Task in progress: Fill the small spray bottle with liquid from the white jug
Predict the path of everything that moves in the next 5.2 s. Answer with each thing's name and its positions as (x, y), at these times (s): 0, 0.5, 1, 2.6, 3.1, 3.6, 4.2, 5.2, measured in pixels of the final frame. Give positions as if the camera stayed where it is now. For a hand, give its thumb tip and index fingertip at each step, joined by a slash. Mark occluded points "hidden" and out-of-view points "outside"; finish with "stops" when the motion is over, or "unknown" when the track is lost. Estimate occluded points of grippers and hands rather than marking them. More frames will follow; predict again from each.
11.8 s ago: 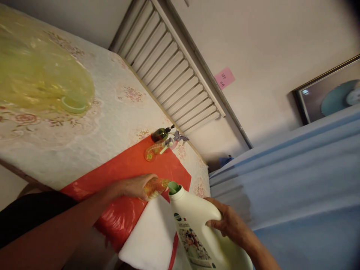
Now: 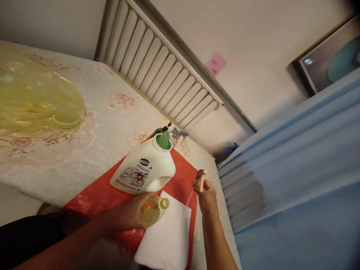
grey and peach trigger spray head: (201, 181) (229, 187) (187, 199) (171, 201) (171, 201) (171, 199) stops
right hand: (196, 181)/(195, 180) (212, 184)/(217, 177) (174, 198)/(174, 189) (164, 207)/(166, 200) (160, 206)/(166, 193) (163, 209)/(165, 193) (164, 208)/(165, 195) (165, 209)/(166, 192)

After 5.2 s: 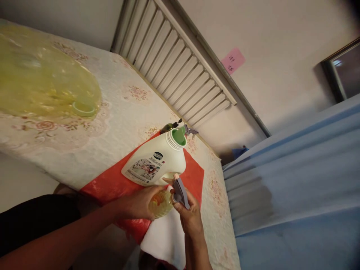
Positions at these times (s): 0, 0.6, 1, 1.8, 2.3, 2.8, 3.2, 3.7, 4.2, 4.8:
small translucent yellow spray bottle: (161, 203) (161, 203) (162, 203) (162, 203) (161, 203) (163, 204) (165, 205) (169, 203) stops
right hand: (175, 203)/(175, 186) (175, 203)/(177, 190) (175, 203)/(177, 191) (173, 204)/(175, 191) (169, 203)/(174, 192) (167, 203)/(174, 193) (169, 202)/(175, 196) (177, 203)/(177, 195) (178, 203)/(176, 198) (178, 203)/(176, 199)

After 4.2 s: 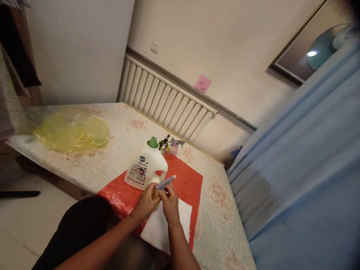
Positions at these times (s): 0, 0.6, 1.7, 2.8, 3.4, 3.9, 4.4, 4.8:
right hand: (160, 191)/(158, 188) (160, 191)/(159, 189) (170, 186)/(169, 184) (171, 190)/(169, 188) (165, 193)/(167, 185) (179, 189)/(177, 182) (162, 192)/(158, 189) (161, 192)/(158, 187)

